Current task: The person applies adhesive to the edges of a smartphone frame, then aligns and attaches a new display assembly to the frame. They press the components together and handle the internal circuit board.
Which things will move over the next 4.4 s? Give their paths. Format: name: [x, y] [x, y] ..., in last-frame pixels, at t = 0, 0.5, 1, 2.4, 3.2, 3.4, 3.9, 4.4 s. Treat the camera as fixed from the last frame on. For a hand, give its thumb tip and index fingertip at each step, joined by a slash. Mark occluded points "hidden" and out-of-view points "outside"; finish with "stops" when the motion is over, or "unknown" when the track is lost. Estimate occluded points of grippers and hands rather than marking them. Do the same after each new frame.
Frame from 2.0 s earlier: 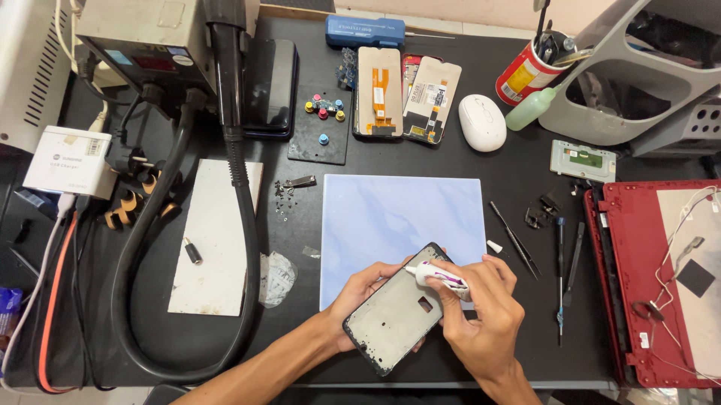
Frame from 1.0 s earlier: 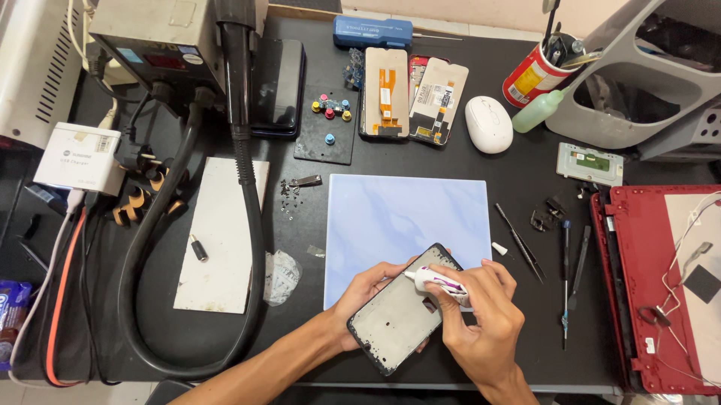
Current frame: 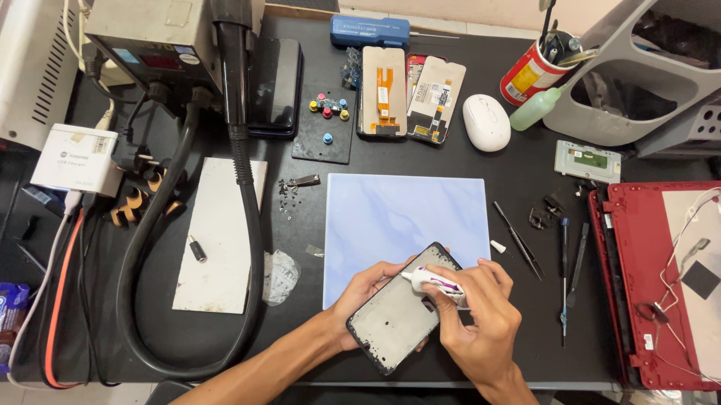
white and purple glue tube: [435, 283] [433, 286] [433, 287] [430, 290] [428, 291] stops
right hand: [426, 285]/[434, 269] [425, 287]/[433, 272] [424, 288]/[431, 272] [421, 291]/[427, 276] [419, 293]/[425, 278] stops

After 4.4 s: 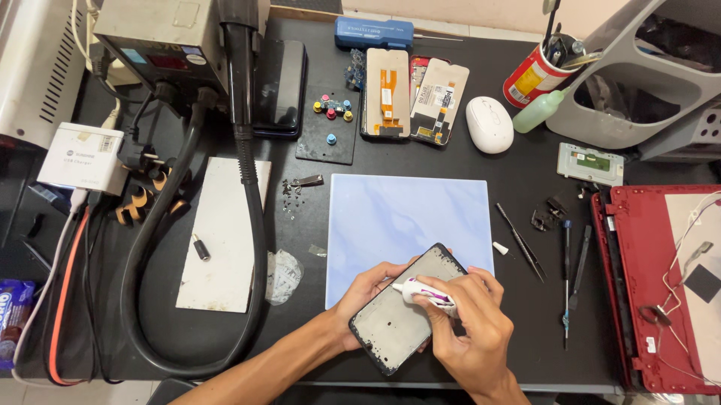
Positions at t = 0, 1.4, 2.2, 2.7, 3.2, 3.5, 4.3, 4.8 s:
smartphone frame: [402, 311] [406, 326] [405, 329] [408, 324] [412, 334] [416, 334] [408, 328] [406, 332]
white and purple glue tube: [426, 294] [519, 232] [484, 238] [486, 244] stops
left hand: [402, 266]/[440, 277] [410, 263]/[459, 275] [416, 271]/[455, 275] [416, 268]/[446, 273] [430, 282]/[452, 277] [435, 290]/[456, 283] [417, 276]/[446, 274] [422, 276]/[451, 283]
right hand: [418, 295]/[423, 280] [509, 232]/[512, 214] [477, 240]/[483, 229] [467, 279]/[468, 262] [461, 294]/[465, 278] [473, 280]/[474, 276] [463, 281]/[463, 274] [472, 270]/[472, 269]

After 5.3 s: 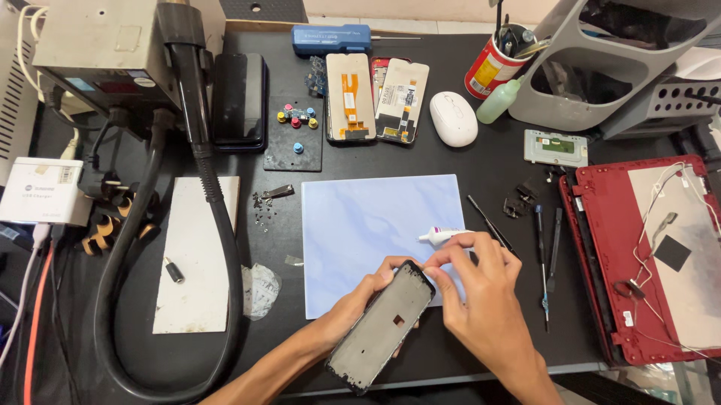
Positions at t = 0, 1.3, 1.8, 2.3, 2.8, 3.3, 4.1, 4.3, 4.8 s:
smartphone frame: [382, 326] [379, 334] [381, 337] [380, 328] [379, 324] [377, 318] [378, 279] [370, 272] [369, 274]
thin dark adhesive strip: hidden hidden hidden hidden hidden hidden [409, 223] [409, 227] [398, 241]
left hand: [388, 269]/[418, 269] [397, 279]/[431, 286] [402, 282]/[437, 289] [395, 273]/[431, 277] [392, 268]/[429, 274] [390, 267]/[425, 270] [374, 246]/[365, 216] [371, 245]/[362, 209] [395, 249]/[390, 242]
right hand: [430, 274]/[432, 267] [549, 218]/[556, 221] [485, 227]/[484, 208] [450, 230]/[418, 196] [562, 204]/[571, 191] [461, 191]/[452, 193] [432, 230]/[416, 224] [432, 233]/[417, 227] [418, 250]/[402, 241]

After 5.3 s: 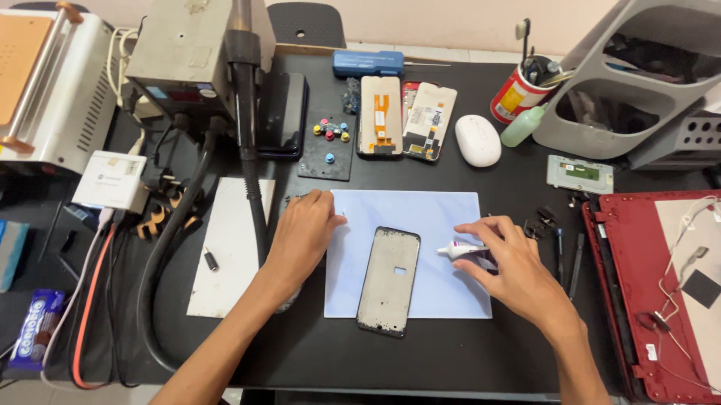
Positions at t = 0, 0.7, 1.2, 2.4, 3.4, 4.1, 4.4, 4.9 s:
smartphone frame: [389, 281] [389, 281] [389, 281] [389, 281] [391, 277] [400, 284] [404, 287] [403, 311]
white and purple glue tube: [465, 251] [465, 251] [466, 249] [472, 258] [453, 252] [465, 239] [456, 247] [442, 251]
left hand: [340, 218]/[327, 218] [320, 230]/[359, 204] [350, 213]/[337, 215] [359, 213]/[342, 230] [397, 277]/[390, 232] [360, 233]/[417, 238] [366, 240]/[420, 245] [387, 257]/[435, 276]
right hand: [457, 267]/[458, 230] [464, 262]/[462, 237] [464, 258]/[466, 240] [469, 264]/[466, 242] [464, 234]/[439, 244] [458, 272]/[467, 263] [449, 270]/[460, 248] [444, 266]/[442, 242]

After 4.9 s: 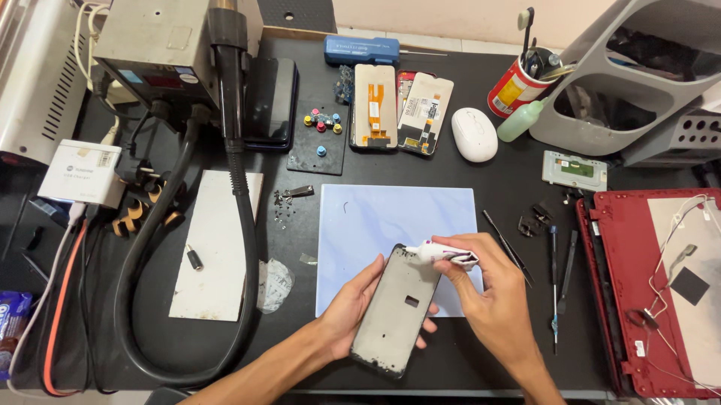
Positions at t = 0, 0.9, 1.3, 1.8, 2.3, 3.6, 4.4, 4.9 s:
white and purple glue tube: [444, 254] [427, 272] [426, 273] [428, 271] [430, 269] [435, 267] [440, 263] [442, 262]
left hand: [380, 255]/[429, 274] [387, 264]/[433, 296] [389, 265]/[434, 301] stops
right hand: [441, 265]/[438, 241] [439, 278]/[422, 258] [432, 278]/[421, 259] [436, 276]/[424, 256] [437, 274]/[425, 254] [444, 272]/[432, 252] [441, 268]/[436, 248] [445, 266]/[438, 246]

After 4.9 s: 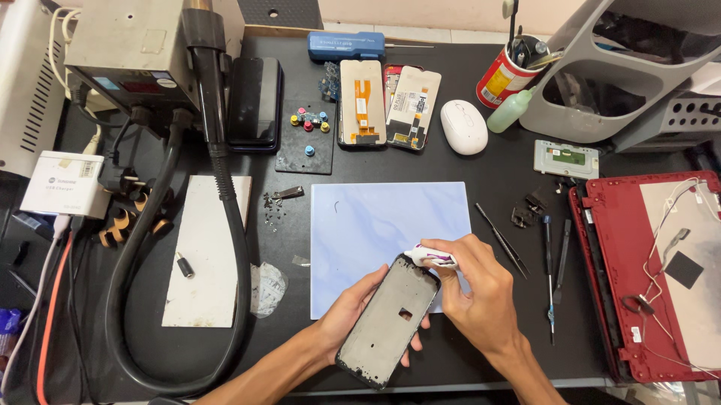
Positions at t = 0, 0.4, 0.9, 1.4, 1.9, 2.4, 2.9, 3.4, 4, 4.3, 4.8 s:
smartphone frame: [388, 321] [387, 321] [387, 319] [387, 319] [386, 319] [384, 316] [384, 315] [377, 310] [371, 297] [382, 291] [405, 262]
white and purple glue tube: [431, 258] [433, 258] [432, 258] [434, 258] [435, 258] [437, 259] [441, 258] [492, 214] [456, 229] stops
display assembly with black flex cable: [412, 108] [412, 108] [412, 108] [412, 108] [412, 108] [412, 108] [412, 108] [412, 108] [412, 108] [412, 108] [422, 120]
left hand: [382, 265]/[430, 294] [382, 265]/[430, 293] [382, 265]/[428, 292] [381, 264]/[429, 289] [380, 262]/[427, 289] [379, 260]/[427, 285] [377, 260]/[424, 287] [376, 252]/[427, 253] [350, 234]/[406, 257] [362, 236]/[412, 257] [400, 286]/[408, 243]
right hand: [435, 262]/[427, 242] [434, 262]/[428, 243] [434, 260]/[431, 244] [436, 262]/[431, 244] [435, 260]/[431, 244] [437, 257]/[431, 242] [441, 258]/[435, 243] [485, 215]/[489, 198] [447, 232]/[459, 218] [445, 174]/[456, 164] [415, 135]/[446, 116]

